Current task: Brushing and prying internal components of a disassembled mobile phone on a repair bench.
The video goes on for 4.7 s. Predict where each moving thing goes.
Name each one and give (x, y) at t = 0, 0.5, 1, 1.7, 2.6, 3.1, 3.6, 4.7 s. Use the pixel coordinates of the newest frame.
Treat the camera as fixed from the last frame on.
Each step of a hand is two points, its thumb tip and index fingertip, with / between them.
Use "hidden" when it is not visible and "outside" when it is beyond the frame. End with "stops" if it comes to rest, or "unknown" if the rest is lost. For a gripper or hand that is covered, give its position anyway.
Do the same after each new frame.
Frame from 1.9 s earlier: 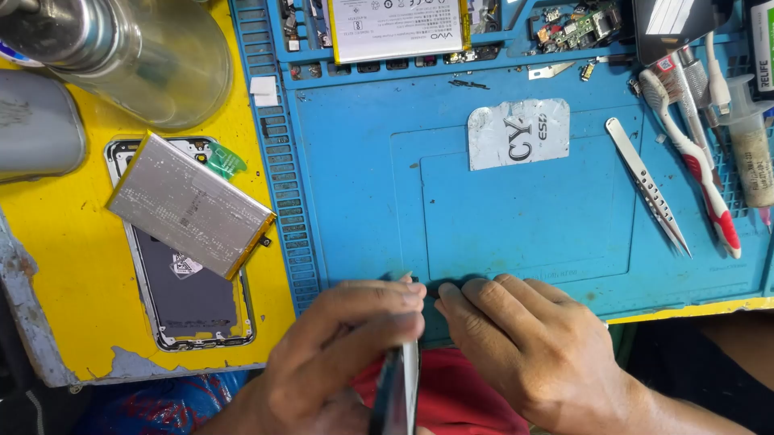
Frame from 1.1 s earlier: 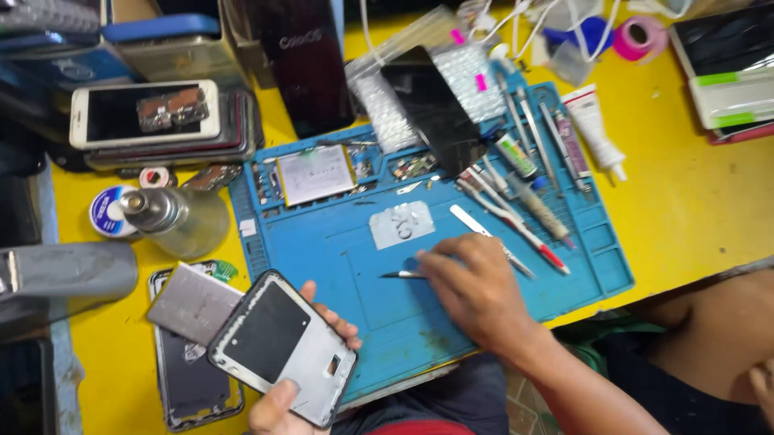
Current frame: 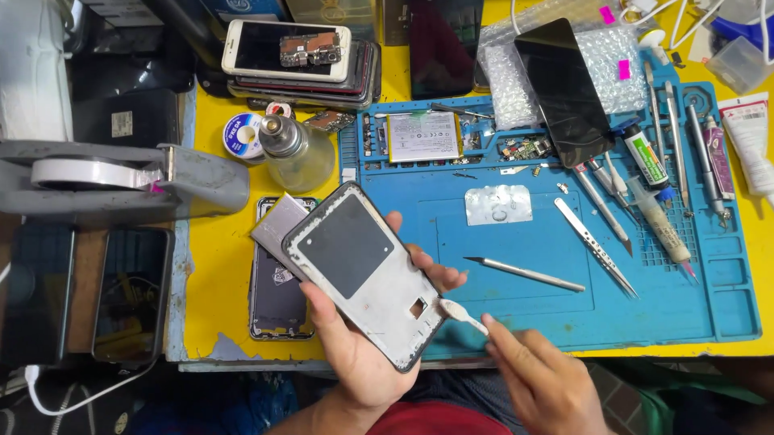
phone mid-frame with black pad: (364, 277) (359, 280) (337, 291) (359, 272) (422, 300) (428, 296) (415, 287) (427, 331)
silver craft knife: (526, 273) (526, 273) (526, 273) (526, 273) (526, 273) (526, 273) (526, 273) (496, 258)
red and white toothbrush: (484, 329) (485, 348) (435, 384) (476, 343) (510, 343) (461, 354) (441, 359) (598, 261)
left hand: (302, 292)/(395, 219) (294, 286)/(399, 221) (279, 347)/(371, 236) (296, 280)/(398, 219) (377, 252)/(470, 276) (382, 254)/(473, 276) (366, 252)/(449, 250) (424, 407)/(433, 376)
right hand: (494, 353)/(489, 318) (493, 369)/(485, 334) (440, 397)/(429, 368) (482, 362)/(478, 327) (521, 356)/(514, 322) (501, 374)/(466, 349) (485, 377)/(440, 353) (518, 263)/(500, 246)

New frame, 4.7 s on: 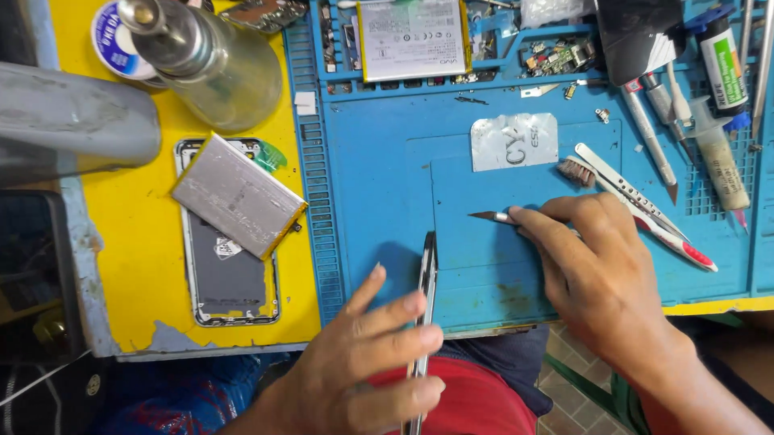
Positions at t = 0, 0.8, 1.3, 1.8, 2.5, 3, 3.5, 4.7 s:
phone mid-frame with black pad: (423, 326) (421, 283) (430, 272) (430, 259) (435, 271) (437, 329) stops
silver craft knife: (508, 217) (459, 247) (465, 242) (457, 237) (455, 237) (459, 249) (533, 251) (533, 251)
left hand: (422, 422)/(433, 393) (447, 378)/(420, 340) (451, 370)/(440, 326) (456, 345)/(432, 293) (436, 362)/(458, 328) (436, 387)/(456, 380) (448, 383)/(449, 371) (455, 384)/(449, 386)
right hand: (539, 228)/(518, 206) (489, 269)/(472, 250) (482, 265)/(478, 243) (481, 259)/(467, 245) (479, 280)/(465, 249) (476, 278)/(466, 258) (476, 268)/(467, 247) (483, 262)/(470, 246)

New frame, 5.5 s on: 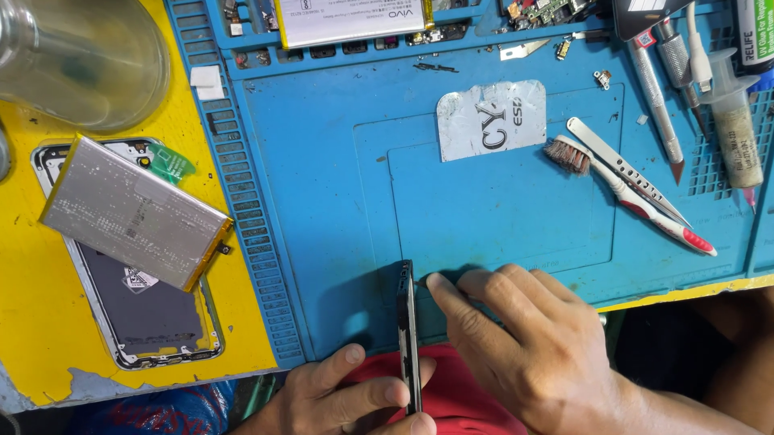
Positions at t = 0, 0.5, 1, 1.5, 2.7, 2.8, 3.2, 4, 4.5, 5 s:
silver craft knife: (466, 296) (475, 297) (475, 295) (489, 344) (522, 358) (523, 352) (534, 347) (538, 335) (530, 353) (531, 345)
left hand: (428, 380)/(434, 423) (431, 386)/(438, 424) (430, 383)/(436, 420) (420, 409)/(434, 424) (434, 431)/outside outside (411, 397)/outside (413, 375)/outside (413, 402)/outside (415, 388)/outside
right hand: (449, 307)/(433, 280) (447, 301)/(440, 280) (444, 296)/(438, 278) (454, 346)/(439, 310) (473, 395)/(446, 333) (473, 393)/(444, 332) (479, 376)/(448, 328) (470, 357)/(448, 320) (454, 366)/(454, 345) (458, 348)/(453, 334)

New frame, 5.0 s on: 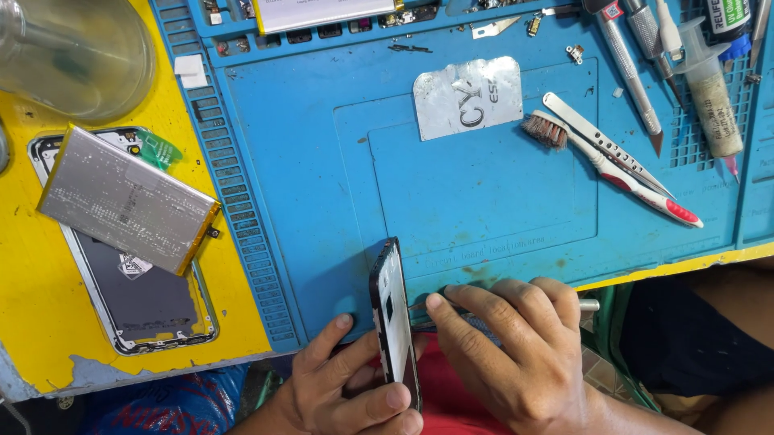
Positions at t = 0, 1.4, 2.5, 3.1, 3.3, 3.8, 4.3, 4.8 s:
phone mid-frame with black pad: (394, 321) (395, 322) (306, 380) (250, 332) (255, 332) (192, 384) (155, 386) (197, 387)
silver craft knife: (505, 306) (499, 262) (602, 92) (615, 127) stops
red and white toothbrush: (612, 170) (612, 170) (612, 170) (651, 253) (460, 345) (347, 405) (389, 399) (494, 280)
left hand: (407, 369)/(414, 418) (418, 407)/(419, 411) (401, 419)/(279, 373) (68, 371)/(287, 169) (75, 369)/(291, 178) outside/(227, 229) outside/(197, 242) (10, 400)/(223, 248)
right hand: (440, 319)/(435, 305) (427, 259)/(423, 254) (597, 107)/(594, 80) (633, 249)/(645, 226) (470, 357)/(467, 334) (376, 413)/(354, 382) (429, 410)/(410, 375) (505, 310)/(509, 284)

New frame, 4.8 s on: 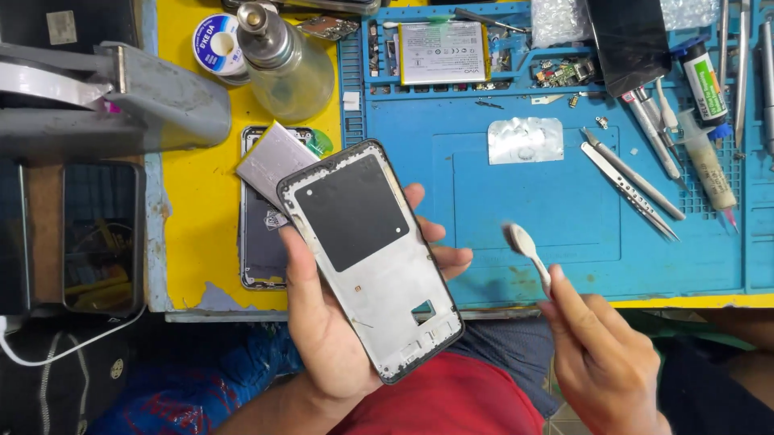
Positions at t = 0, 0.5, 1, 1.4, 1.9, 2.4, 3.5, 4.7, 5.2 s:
phone mid-frame with black pad: (370, 261) (428, 291) (425, 305) (432, 291) (480, 276) (501, 282) (500, 267) stops
silver craft knife: (634, 175) (634, 175) (634, 175) (634, 175) (634, 175) (609, 157) (522, 265) stops
red and white toothbrush: (542, 273) (486, 355) (510, 287) (602, 221) (731, 176) stops
left hand: (285, 238)/(400, 185) (369, 229)/(478, 244) (373, 240)/(473, 261) (387, 258)/(463, 229) (519, 339)/(458, 273) (483, 319)/(497, 310) stops
right hand: (548, 304)/(554, 276) (533, 366)/(507, 338) (543, 308)/(536, 277) (613, 248)/(621, 216) (658, 190)/(655, 176) (616, 170)/(618, 156) (498, 280)/(491, 262) (494, 275)/(491, 260) (494, 274)/(491, 261)

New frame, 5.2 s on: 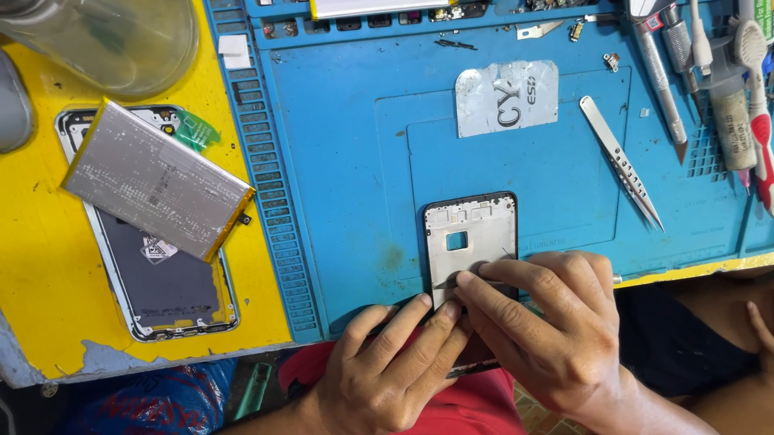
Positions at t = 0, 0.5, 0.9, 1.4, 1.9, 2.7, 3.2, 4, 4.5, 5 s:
phone mid-frame with black pad: (472, 268) (468, 268) (470, 268) (469, 268) (469, 267) (466, 271) (486, 296) (490, 279) (406, 238) (431, 257)
silver craft knife: (508, 282) (510, 282) (513, 286) (515, 286) (521, 282) (531, 271) (672, 233) (665, 268) (537, 304) (547, 288)
left hand: (460, 348)/(468, 324) (461, 349)/(468, 323) (463, 352)/(468, 322) (467, 355)/(468, 325) (469, 352)/(472, 324) (476, 352)/(473, 326) (489, 360)/(490, 323) (461, 316)/(476, 259) (438, 287)/(384, 206) (445, 296)/(388, 188)
right hand: (466, 295)/(461, 278) (465, 294)/(461, 275) (463, 295)/(461, 276) (463, 294)/(464, 277) (468, 290)/(467, 273) (466, 284)/(473, 262) (624, 227)/(631, 214) (614, 251)/(626, 240) (468, 297)/(473, 289) (467, 294)/(476, 282)

